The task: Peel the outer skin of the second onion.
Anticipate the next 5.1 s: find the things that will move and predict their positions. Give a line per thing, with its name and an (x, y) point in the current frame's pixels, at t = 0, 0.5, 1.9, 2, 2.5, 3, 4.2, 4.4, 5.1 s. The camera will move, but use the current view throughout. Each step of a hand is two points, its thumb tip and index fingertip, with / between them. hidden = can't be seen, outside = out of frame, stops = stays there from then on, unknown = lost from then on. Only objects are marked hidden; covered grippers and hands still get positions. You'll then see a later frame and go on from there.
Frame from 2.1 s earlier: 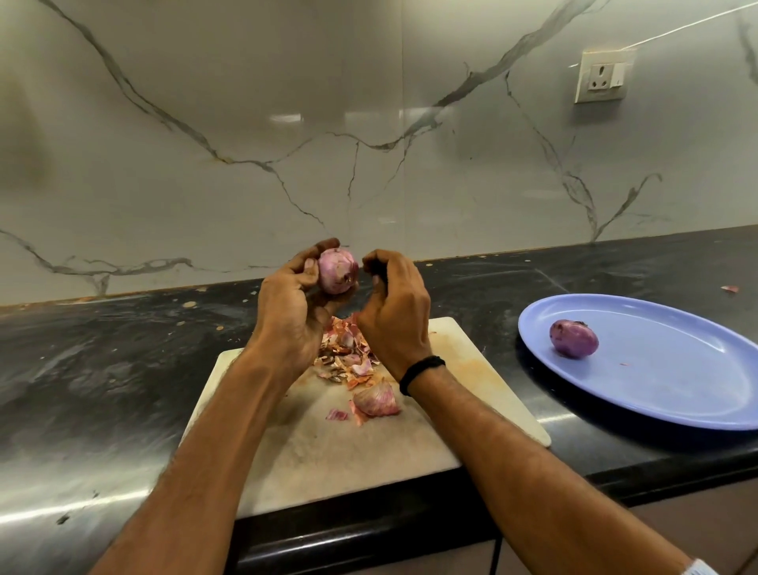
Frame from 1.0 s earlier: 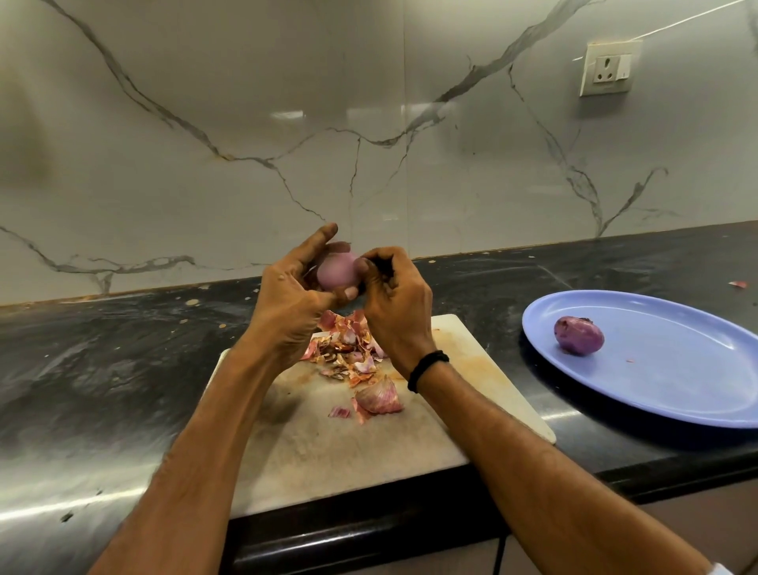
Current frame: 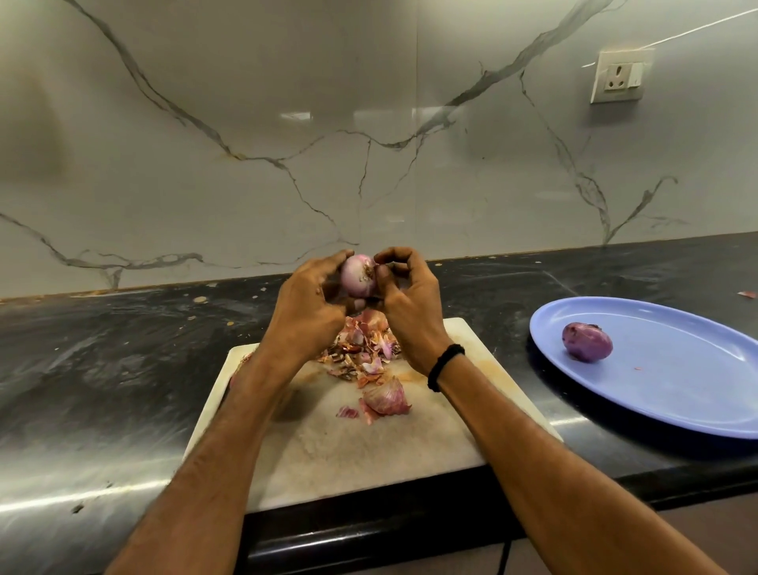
peeled purple onion: (359, 275) (348, 271) (346, 275) (346, 278) (349, 287) (344, 281) (351, 284) (347, 285) (344, 298)
left hand: (362, 307)/(348, 251) (342, 297)/(352, 240) (354, 290)/(348, 245) (354, 292)/(350, 248) (343, 283)/(345, 254) (337, 266)/(345, 258) (334, 255)/(357, 276) (332, 256)/(351, 277) (331, 263)/(349, 283)
right hand: (380, 273)/(379, 259) (370, 274)/(368, 259) (375, 271)/(370, 265) (375, 272)/(370, 268) (373, 288)/(363, 278) (369, 277)/(363, 270) (379, 272)/(377, 256) (369, 274)/(365, 267) (359, 295)/(353, 278)

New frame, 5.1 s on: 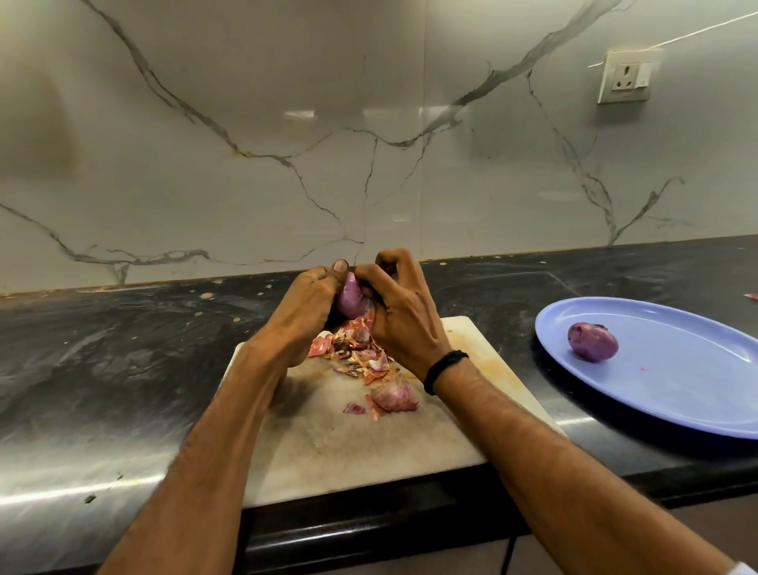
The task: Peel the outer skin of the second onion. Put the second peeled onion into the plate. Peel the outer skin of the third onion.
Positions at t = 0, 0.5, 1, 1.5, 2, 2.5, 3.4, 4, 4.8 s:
peeled purple onion: (352, 295) (345, 279) (351, 282) (364, 274) (368, 272) (391, 283) (654, 352) stops
reddish onion: hidden hidden hidden (268, 380) (268, 380) (268, 380) (268, 380) (272, 368) (277, 354)
left hand: (339, 261)/(357, 281) (324, 248)/(344, 269) (327, 242)/(349, 268) (340, 271)/(340, 262) (352, 272)/(347, 258) (330, 274)/(326, 261) (341, 280)/(329, 257) (298, 267)/(289, 250) (315, 353)/(263, 339)
right hand: (366, 293)/(361, 275) (404, 288)/(398, 266) (352, 308)/(360, 257) (369, 299)/(367, 257) (375, 302)/(367, 259) (379, 283)/(386, 274) (639, 360)/(669, 339) (502, 299)/(515, 322) (407, 301)/(404, 307)

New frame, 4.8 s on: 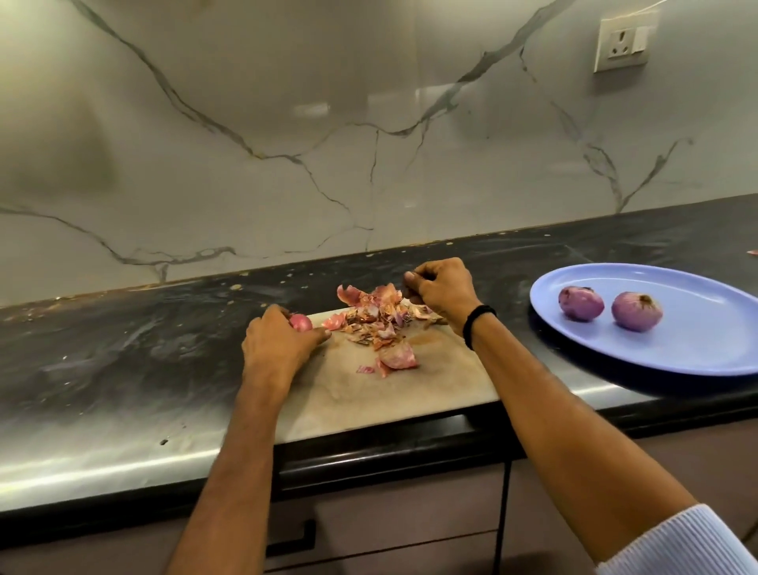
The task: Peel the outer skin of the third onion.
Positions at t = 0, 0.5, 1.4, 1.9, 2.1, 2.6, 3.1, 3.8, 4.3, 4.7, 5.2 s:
reddish onion: (297, 325) (340, 270) (339, 273) (346, 271) (344, 274) (336, 277) (339, 277) (340, 272) (330, 288) (344, 280) (342, 280)
left hand: (331, 327)/(287, 318) (353, 283)/(345, 253) (324, 260)/(337, 258) (339, 266)/(345, 251) (335, 268)/(343, 259) (322, 259)/(333, 256) (338, 270)/(348, 260) (337, 260)/(345, 254) (320, 265)/(335, 283) (345, 254)/(358, 275) (330, 246)/(359, 295)
right hand: (408, 277)/(406, 282) (385, 258)/(378, 266) (354, 289)/(353, 252) (352, 283)/(356, 253) (353, 286)/(356, 255) (352, 274)/(349, 253) (362, 273)/(360, 260) (361, 268)/(364, 281) (355, 280)/(347, 285) (370, 269)/(367, 281) (365, 270)/(364, 281)

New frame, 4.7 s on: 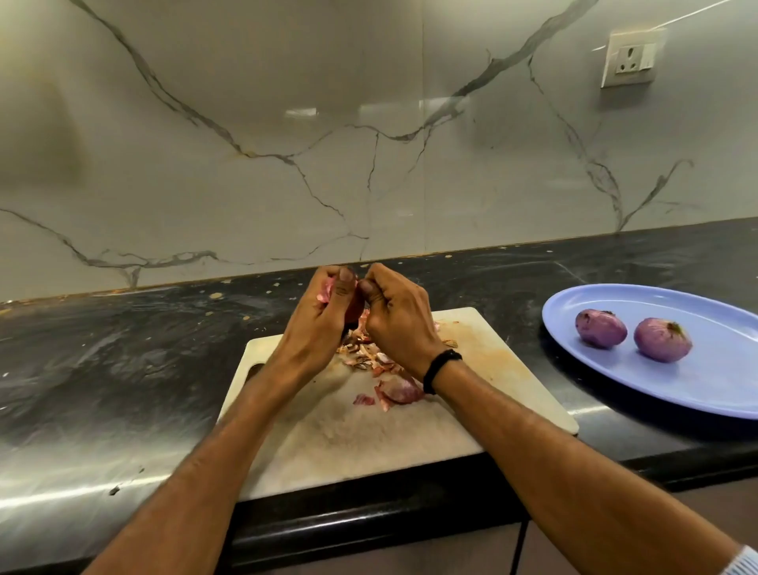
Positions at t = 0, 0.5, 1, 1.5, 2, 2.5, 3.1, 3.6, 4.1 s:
reddish onion: (348, 300) (345, 300) (345, 299) (331, 317) (308, 304) (317, 308) (325, 311) (329, 319) (312, 303)
left hand: (346, 267)/(359, 290) (328, 257)/(358, 313) (335, 257)/(351, 290) (334, 286)/(349, 313) (296, 269)/(314, 292) (308, 275)/(324, 311) (319, 270)/(322, 319) (325, 287)/(336, 313) (298, 271)/(318, 290)
right hand: (372, 284)/(369, 298) (367, 285)/(365, 297) (360, 286)/(358, 298) (357, 297)/(351, 304) (353, 295)/(351, 273) (340, 303)/(335, 289) (329, 300)/(340, 326) (346, 310)/(345, 321) (362, 282)/(365, 291)

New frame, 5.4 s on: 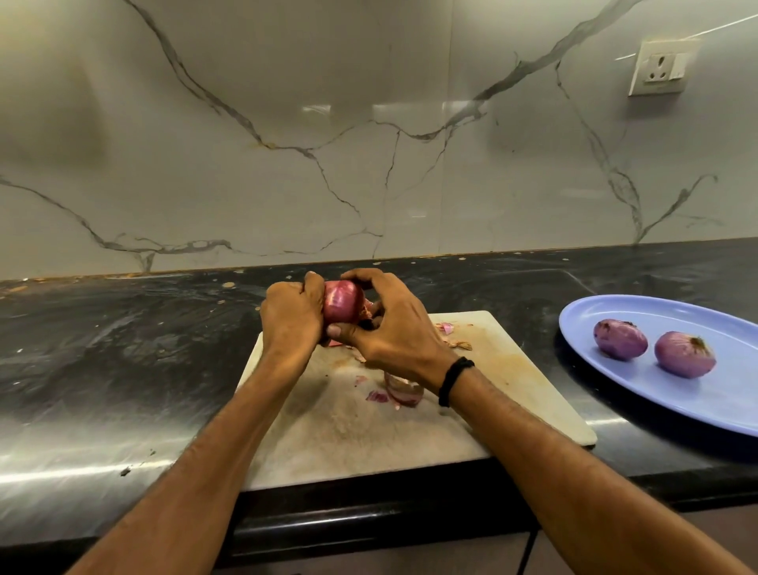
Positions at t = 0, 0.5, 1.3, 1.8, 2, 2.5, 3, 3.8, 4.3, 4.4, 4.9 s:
reddish onion: (342, 302) (376, 287) (365, 291) (365, 285) (366, 282) (382, 267) (381, 267) (367, 264) (354, 259) stops
left hand: (311, 273)/(326, 307) (312, 267)/(326, 294) (346, 275)/(344, 263) (333, 272)/(346, 279) (332, 269)/(343, 278) (328, 270)/(335, 268) (331, 280)/(342, 276) (358, 279)/(348, 249) (332, 267)/(328, 246) (333, 265)/(331, 246) (328, 250)/(334, 242)
right hand: (327, 332)/(346, 275) (343, 312)/(377, 262) (342, 319)/(370, 269) (357, 308)/(364, 266) (363, 301)/(364, 264) (388, 270)/(376, 259) (388, 262)/(381, 259) (384, 266)/(385, 265) (376, 259)/(374, 258) (374, 259)/(372, 260) (370, 243)/(347, 270)

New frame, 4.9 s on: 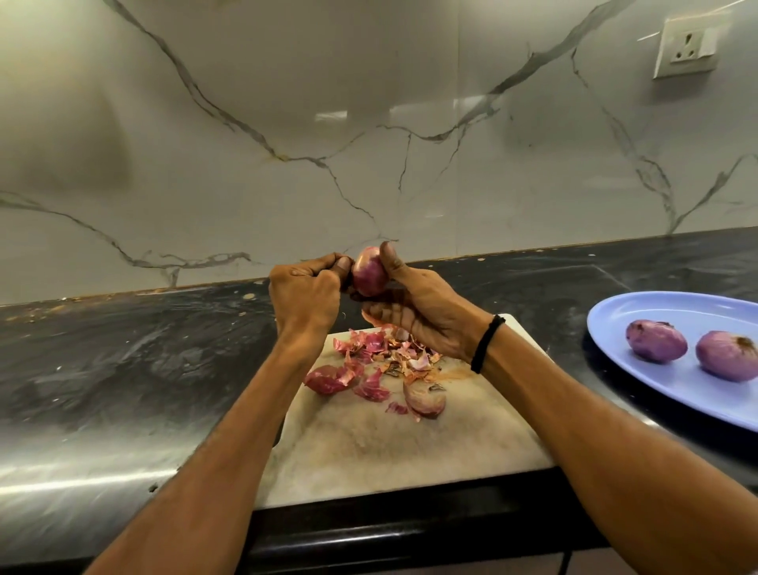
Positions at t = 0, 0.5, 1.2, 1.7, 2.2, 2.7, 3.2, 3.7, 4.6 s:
reddish onion: (370, 272) (369, 278) (370, 270) (363, 274) (370, 268) (359, 263) (362, 272) (362, 278) (353, 268)
left hand: (342, 260)/(348, 252) (336, 300)/(346, 296) (348, 267)/(367, 272) (349, 259)/(366, 270) (346, 242)/(373, 261) (334, 230)/(375, 265) (339, 245)/(376, 284) (341, 251)/(365, 293) (327, 243)/(368, 272)
right hand: (383, 252)/(361, 279) (356, 306)/(372, 252) (368, 296)/(389, 251) (387, 280)/(386, 270) (412, 270)/(401, 256) (377, 274)/(383, 248) (385, 276)/(386, 261) (379, 284)/(378, 274) (361, 284)/(371, 256)

